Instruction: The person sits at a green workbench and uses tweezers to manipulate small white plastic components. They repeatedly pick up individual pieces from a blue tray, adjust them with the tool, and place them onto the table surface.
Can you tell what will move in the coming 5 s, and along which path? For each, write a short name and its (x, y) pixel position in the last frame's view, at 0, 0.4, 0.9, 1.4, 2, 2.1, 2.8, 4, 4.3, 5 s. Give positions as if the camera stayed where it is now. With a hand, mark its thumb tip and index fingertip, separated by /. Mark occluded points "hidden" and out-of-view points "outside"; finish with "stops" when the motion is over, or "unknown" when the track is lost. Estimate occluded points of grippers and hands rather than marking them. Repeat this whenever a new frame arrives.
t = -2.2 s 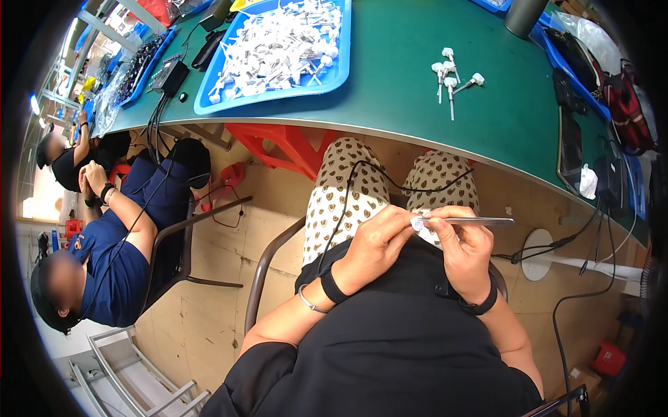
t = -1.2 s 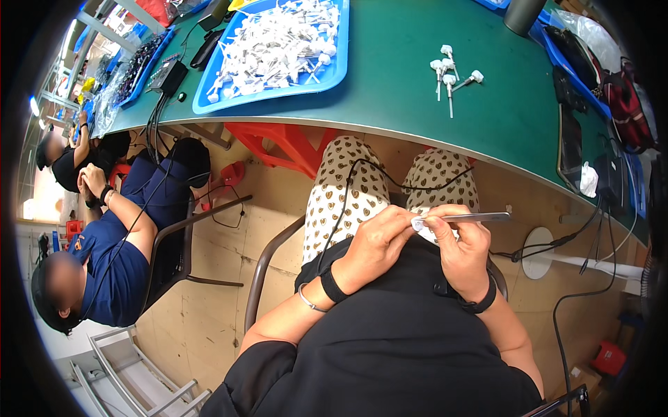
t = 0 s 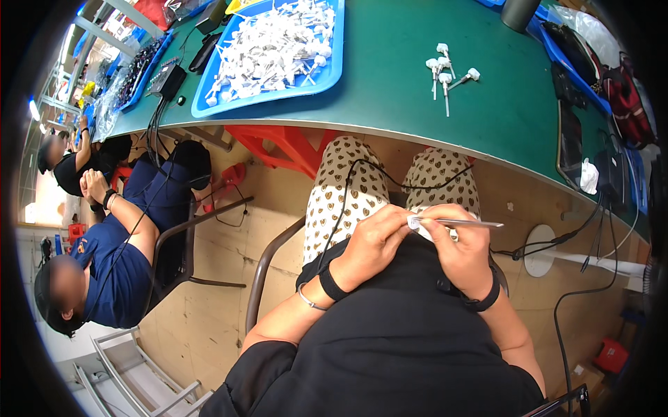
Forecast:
metal tweezers: (460, 222) (501, 209) (513, 209) (514, 213) (477, 214) (473, 220) (470, 216) stops
white plastic stemmed part: (413, 222) (366, 140) hidden hidden hidden hidden hidden hidden hidden hidden
white plastic stemmed part: (432, 65) (432, 65) (432, 65) (427, 55) (413, 211) (415, 215) (416, 220) stops
left hand: (410, 227)/(417, 216) (361, 146)/(369, 131) (423, 69)/(406, 61) (419, 63)/(401, 67) (410, 219)/(418, 208) (412, 225)/(418, 214) (412, 228)/(417, 216) stops
right hand: (427, 220)/(430, 216) (468, 208)/(470, 191) (484, 207)/(487, 189) (483, 210)/(485, 192) (443, 219)/(443, 203) (436, 220)/(438, 207) (434, 216)/(435, 210) stops

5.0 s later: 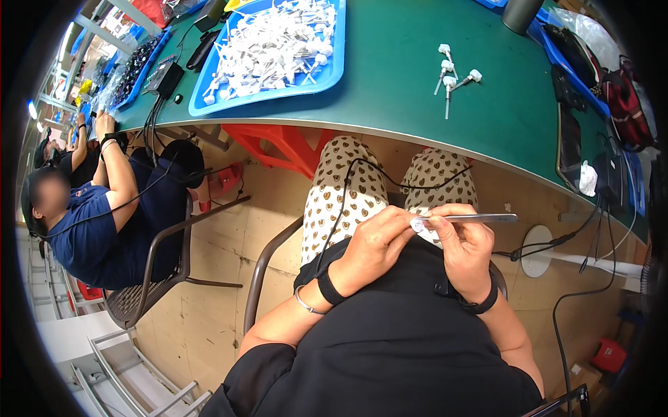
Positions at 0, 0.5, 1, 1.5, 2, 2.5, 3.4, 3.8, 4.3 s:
metal tweezers: (470, 218) (470, 218) (469, 218) (471, 218) (466, 222) (477, 232) (467, 225) (464, 226) (476, 215)

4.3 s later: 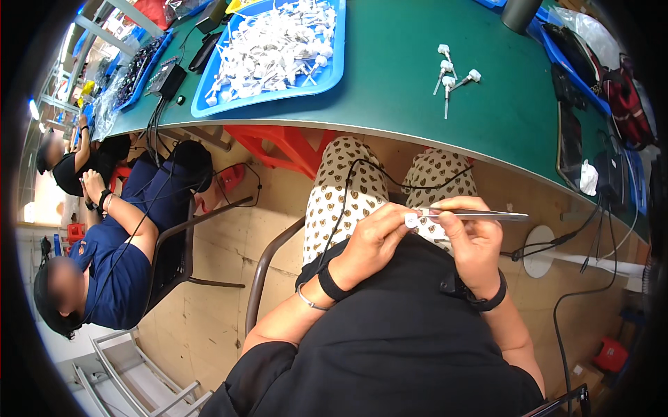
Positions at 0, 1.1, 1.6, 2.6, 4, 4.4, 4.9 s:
metal tweezers: (476, 215) (515, 211) (513, 209) (468, 223) (469, 214) (468, 217) (469, 226)
white plastic stemmed part: (448, 82) hidden (431, 120) (414, 223) (414, 225) (413, 226) (413, 220)
left hand: (411, 226)/(419, 215) (451, 89)/(429, 80) (430, 136)/(424, 133) (412, 226)/(409, 220) (407, 226)/(407, 223) (408, 226)/(406, 224) (411, 223)/(408, 219)
right hand: (437, 217)/(439, 208) (485, 207)/(485, 193) (485, 206)/(481, 189) (431, 221)/(431, 215) (437, 214)/(434, 211) (433, 215)/(431, 215) (431, 220)/(433, 215)

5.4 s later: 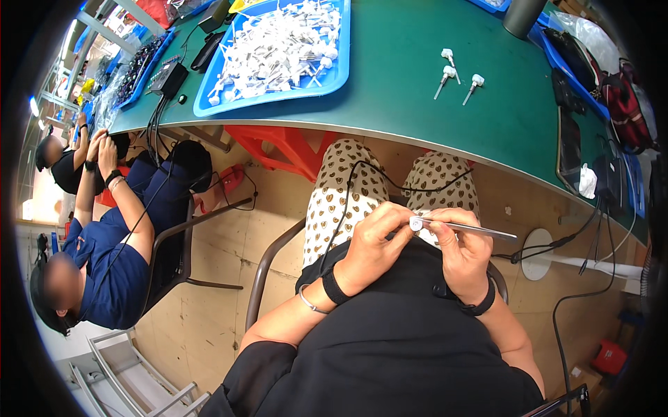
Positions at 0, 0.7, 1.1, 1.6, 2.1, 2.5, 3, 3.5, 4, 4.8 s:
metal tweezers: (469, 228) (469, 226) (469, 225) (472, 226) (465, 228) (466, 228) (463, 226) (471, 222) (488, 222) (509, 222)
white plastic stemmed part: (415, 223) (415, 226) (415, 225) (415, 222) (416, 224) (416, 224) (416, 226) (411, 221) (388, 170) hidden
left hand: (414, 226)/(415, 218) (413, 226)/(410, 224) (413, 227)/(411, 224) (413, 226)/(411, 222) (414, 226)/(411, 223) (414, 226)/(411, 224) (415, 228)/(411, 224) (415, 226)/(413, 224) (391, 175)/(393, 169) (437, 80)/(418, 77)

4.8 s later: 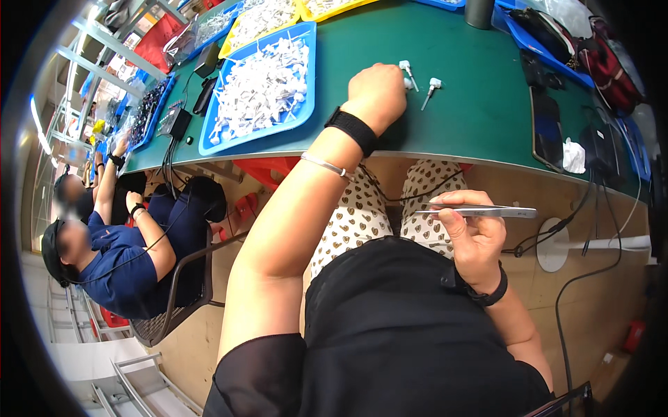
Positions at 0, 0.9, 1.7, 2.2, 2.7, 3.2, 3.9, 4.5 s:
metal tweezers: (478, 212) (448, 222) (449, 216) (443, 219) (446, 220) (447, 216) (441, 221) (443, 222)
white plastic stemmed part: (406, 83) (392, 223) stops
left hand: (405, 92)/(388, 92) (398, 229)/(398, 222) stops
right hand: (439, 211)/(443, 199) (413, 223)/(413, 214) (415, 218)/(415, 216) (409, 222)/(410, 219) (410, 221)/(410, 215) (412, 218)/(413, 214) (408, 222)/(409, 218) (406, 225)/(407, 218)

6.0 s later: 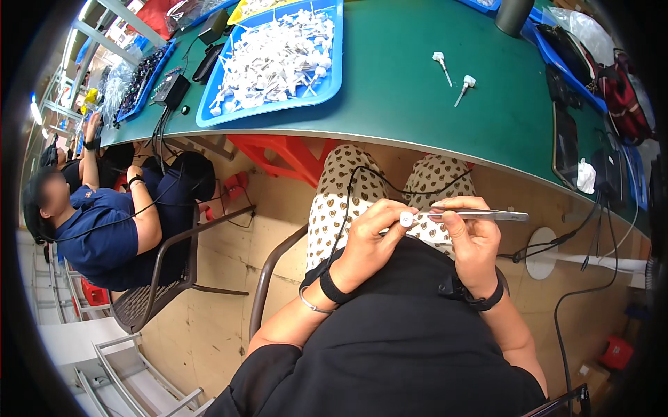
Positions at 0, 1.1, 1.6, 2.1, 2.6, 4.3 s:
metal tweezers: (474, 215) (520, 209) (503, 211) (468, 221) (468, 215) (465, 216)
white plastic stemmed part: (438, 57) hidden (424, 187) (410, 222) stops
left hand: (411, 221)/(414, 212) (443, 66)/(421, 61) (416, 197)/(420, 190) (407, 228)/(412, 217) stops
right hand: (442, 214)/(442, 204) (487, 205)/(490, 192) (472, 210)/(471, 195) (433, 219)/(433, 211) (438, 215)/(435, 210) (430, 216)/(427, 216)

